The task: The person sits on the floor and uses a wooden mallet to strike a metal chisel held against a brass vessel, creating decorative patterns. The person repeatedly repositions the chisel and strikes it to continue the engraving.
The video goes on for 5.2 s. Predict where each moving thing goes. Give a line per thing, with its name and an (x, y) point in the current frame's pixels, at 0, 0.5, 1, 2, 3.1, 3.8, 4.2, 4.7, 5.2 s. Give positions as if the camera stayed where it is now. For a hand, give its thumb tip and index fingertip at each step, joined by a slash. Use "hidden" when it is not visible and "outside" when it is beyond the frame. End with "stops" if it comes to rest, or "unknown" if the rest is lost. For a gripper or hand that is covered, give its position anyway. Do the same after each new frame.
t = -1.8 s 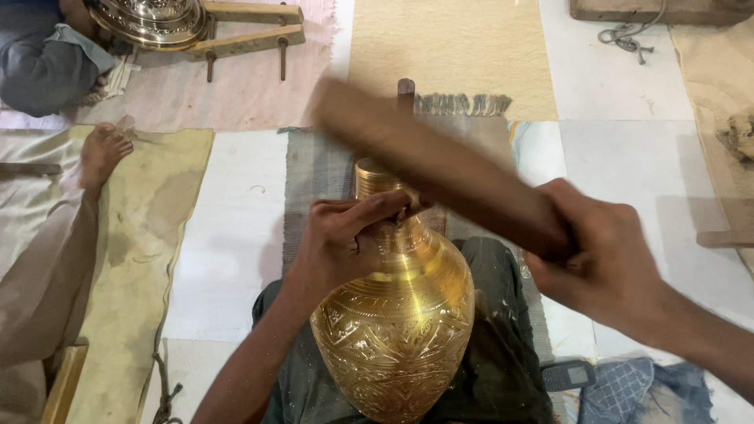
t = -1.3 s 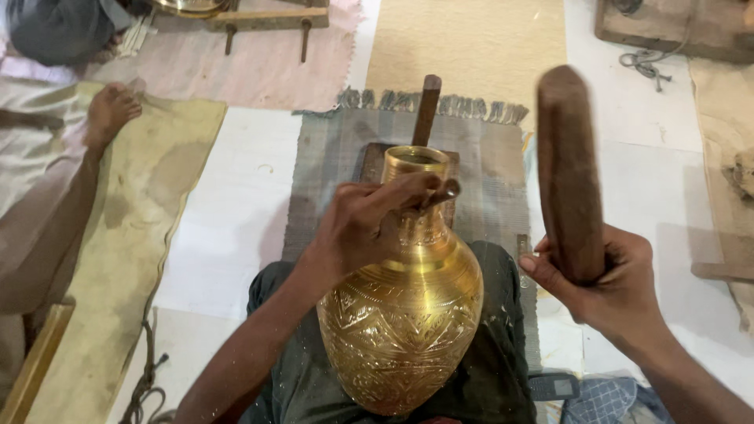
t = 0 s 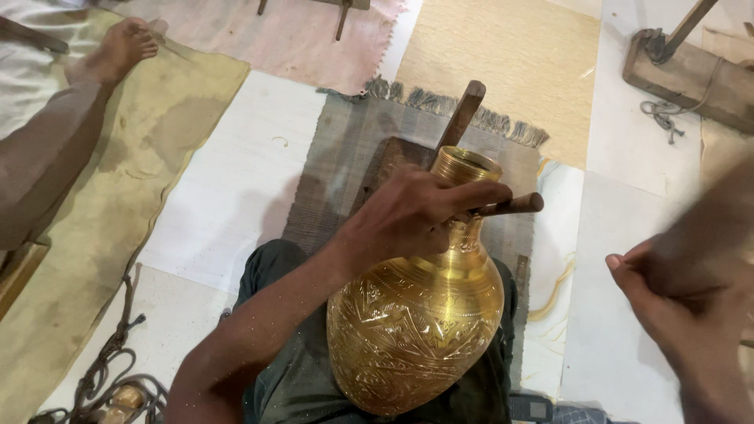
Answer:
wooden mallet stick: (705, 236) (613, 248) (642, 267) (726, 298) (650, 299) (719, 350) (696, 336) (720, 349) (695, 339)
metal chisel: (507, 206) (512, 214) (520, 217) (530, 223) (532, 224) (527, 223) (525, 224) (530, 233) (523, 232)
engraved brass vase: (416, 300) (415, 296) (410, 285) (403, 281) (401, 279) (398, 278) (396, 274) stops
left hand: (456, 206)/(502, 193) (481, 199)/(507, 202) (470, 200)/(522, 205) (472, 208)/(522, 207) (479, 204)/(517, 210) (473, 197)/(523, 209) (478, 206)/(520, 209) (477, 202)/(529, 216) (477, 200)/(524, 210)
right hand: (618, 266)/(633, 260) (622, 286)/(636, 282) (628, 300)/(641, 296) (625, 300)/(648, 291) (616, 335)/(631, 338) (599, 322)/(614, 327) (599, 329)/(623, 331) (590, 336)/(606, 344) (586, 325)/(607, 336)

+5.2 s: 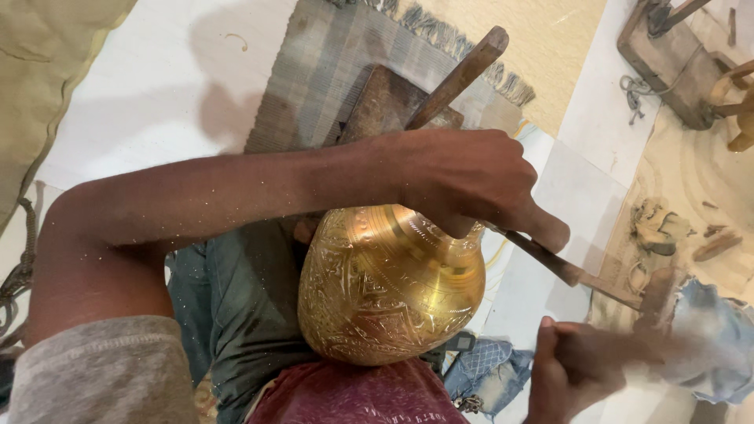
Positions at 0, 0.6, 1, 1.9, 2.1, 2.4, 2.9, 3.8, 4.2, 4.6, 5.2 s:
wooden mallet stick: (636, 351) (640, 383) (593, 356) (653, 360) (663, 362) (652, 355) (649, 347) (668, 356) (600, 312) (564, 283) (680, 310)
metal chisel: (540, 256) (536, 254) (538, 254) (535, 250) (537, 251) (539, 249) (538, 248) (537, 247) (544, 217) (540, 181) (532, 200)
left hand: (495, 203)/(549, 237) (497, 204)/(549, 239) (495, 203)/(544, 238) (495, 199)/(548, 240) (497, 199)/(550, 238) (491, 200)/(549, 236) (492, 196)/(551, 234) (494, 194)/(558, 237) (488, 176)/(541, 207) (483, 183)/(542, 170) (475, 181)/(540, 177)
right hand: (549, 321)/(565, 333) (561, 321)/(560, 327) (552, 328)/(568, 337) (558, 326)/(566, 334) (559, 325)/(572, 336) (560, 323)/(583, 340) (562, 324)/(593, 333) (588, 329)/(592, 333) (556, 318)/(571, 315) (508, 304)/(518, 304) (645, 273)/(671, 265)

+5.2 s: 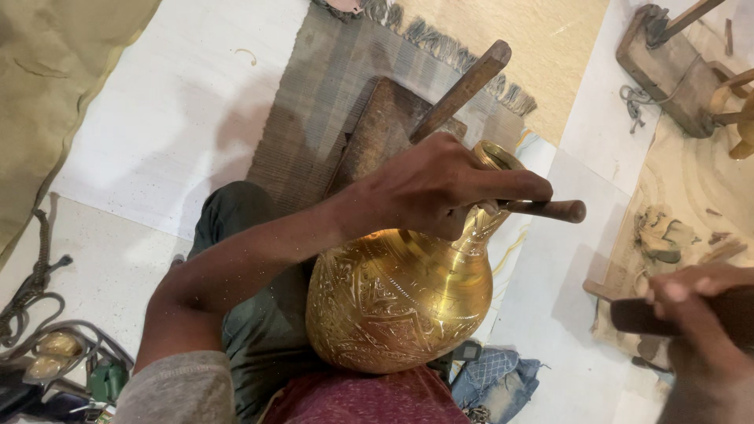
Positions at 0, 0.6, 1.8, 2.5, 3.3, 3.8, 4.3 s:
wooden mallet stick: (689, 316) (666, 252) (709, 339) (703, 348) hidden hidden (623, 319)
metal chisel: (540, 208) (549, 214) (549, 241) (545, 260) (535, 258) (531, 254) (505, 100)
engraved brass vase: (404, 277) (403, 275) (399, 271) (399, 263) (393, 249) (390, 242) (381, 232)
left hand: (482, 190)/(547, 186) (507, 186)/(554, 198) (513, 195)/(567, 221) (493, 207)/(564, 248) (499, 210)/(545, 245) (510, 205)/(541, 245) (496, 134)/(518, 70)
right hand: (652, 279)/(678, 271) (661, 288)/(665, 298) (640, 305)/(642, 317) (639, 321)/(655, 314) (655, 331)/(663, 329) (652, 330)/(666, 327) (570, 295)/(577, 292)

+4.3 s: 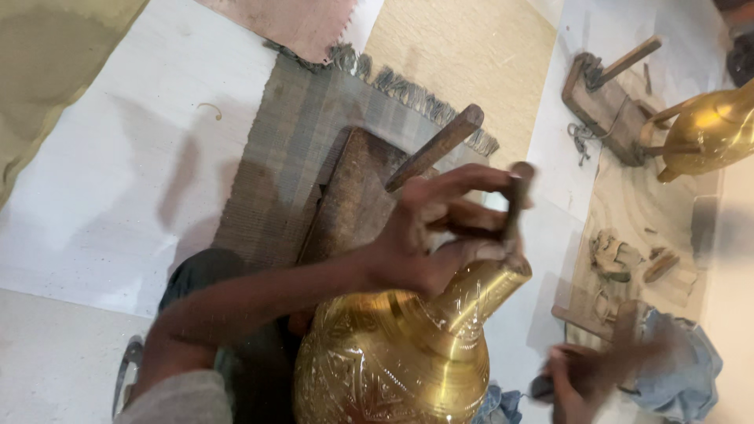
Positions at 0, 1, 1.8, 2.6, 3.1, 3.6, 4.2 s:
wooden mallet stick: (607, 367) (571, 253) (514, 232) (538, 195) (603, 197) (541, 190) (498, 313)
metal chisel: (515, 210) (490, 282) (484, 279) (492, 272) (497, 275) (496, 275) (544, 272)
engraved brass vase: (396, 351) (431, 376) (425, 378) (425, 378) (430, 381) (432, 382) (492, 395)
left hand: (504, 237)/(530, 187) (469, 279)/(499, 265) (464, 278)/(492, 259) (466, 282)/(492, 262) (465, 289)/(496, 266) (467, 295)/(488, 272) (538, 305)/(550, 294)
right hand: (556, 346)/(561, 341) (583, 369)/(594, 333) (633, 343)/(637, 309) (616, 342)/(642, 306) (613, 333)/(642, 308) (612, 347)/(634, 313) (464, 350)/(467, 347)

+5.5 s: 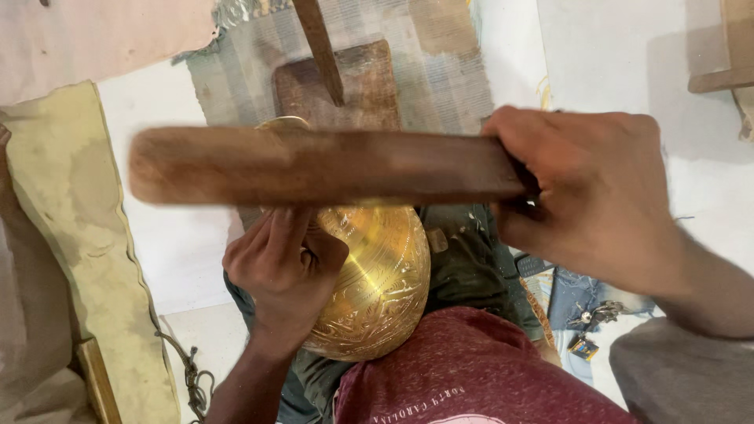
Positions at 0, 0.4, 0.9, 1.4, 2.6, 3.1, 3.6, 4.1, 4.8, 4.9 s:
wooden mallet stick: (330, 167) (271, 75) (283, 150) (242, 98) (491, 193) (356, 133) (219, 216) (195, 219) (186, 206) (187, 203)
metal chisel: hidden (326, 180) (321, 185) (317, 190) (234, 170) (273, 180) hidden hidden hidden hidden
engraved brass vase: (356, 261) (353, 256) (356, 263) (354, 263) (332, 268) (347, 271) (356, 271) stops
left hand: (300, 219)/(319, 188) (300, 221)/(303, 169) (301, 227)/(297, 176) (302, 233)/(298, 179) (270, 187)/(221, 155) (281, 201)/(253, 161) (302, 207)/(284, 202) (299, 197)/(285, 190) (277, 201)/(270, 190) (287, 201)/(268, 190)
right hand: (503, 192)/(502, 158) (469, 192)/(477, 158) (464, 187)/(475, 160) (449, 181)/(468, 162) (474, 254)/(488, 220) (465, 212)/(469, 167) (467, 185)/(470, 143) (466, 176)/(446, 143) (438, 182)/(438, 134) (445, 199)/(443, 157)

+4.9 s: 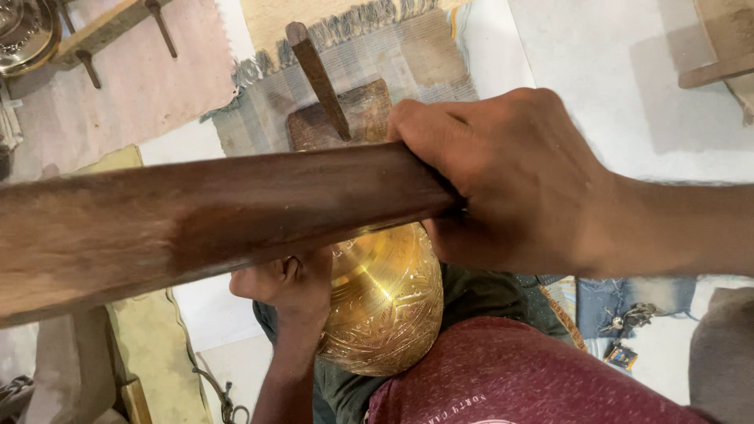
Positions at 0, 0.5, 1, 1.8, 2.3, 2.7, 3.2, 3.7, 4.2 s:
wooden mallet stick: (224, 218) (221, 226) (222, 245) (229, 228) (225, 231) (213, 213) (203, 216) (207, 207) (200, 150)
left hand: (304, 221)/(287, 212) (310, 221)/(291, 220) (309, 224)/(289, 215) (304, 218)/(291, 213) (297, 225)/(293, 217) (293, 231)/(294, 217) (296, 225)/(296, 209) (298, 228)/(299, 210) (299, 229)/(297, 198)
right hand: (432, 199)/(421, 162) (444, 203)/(421, 162) (382, 175)/(364, 143) (416, 177)/(399, 153) (427, 176)/(414, 160) (418, 169)/(405, 127) (419, 175)/(401, 136) (405, 166)/(388, 143) (396, 196)/(394, 157)

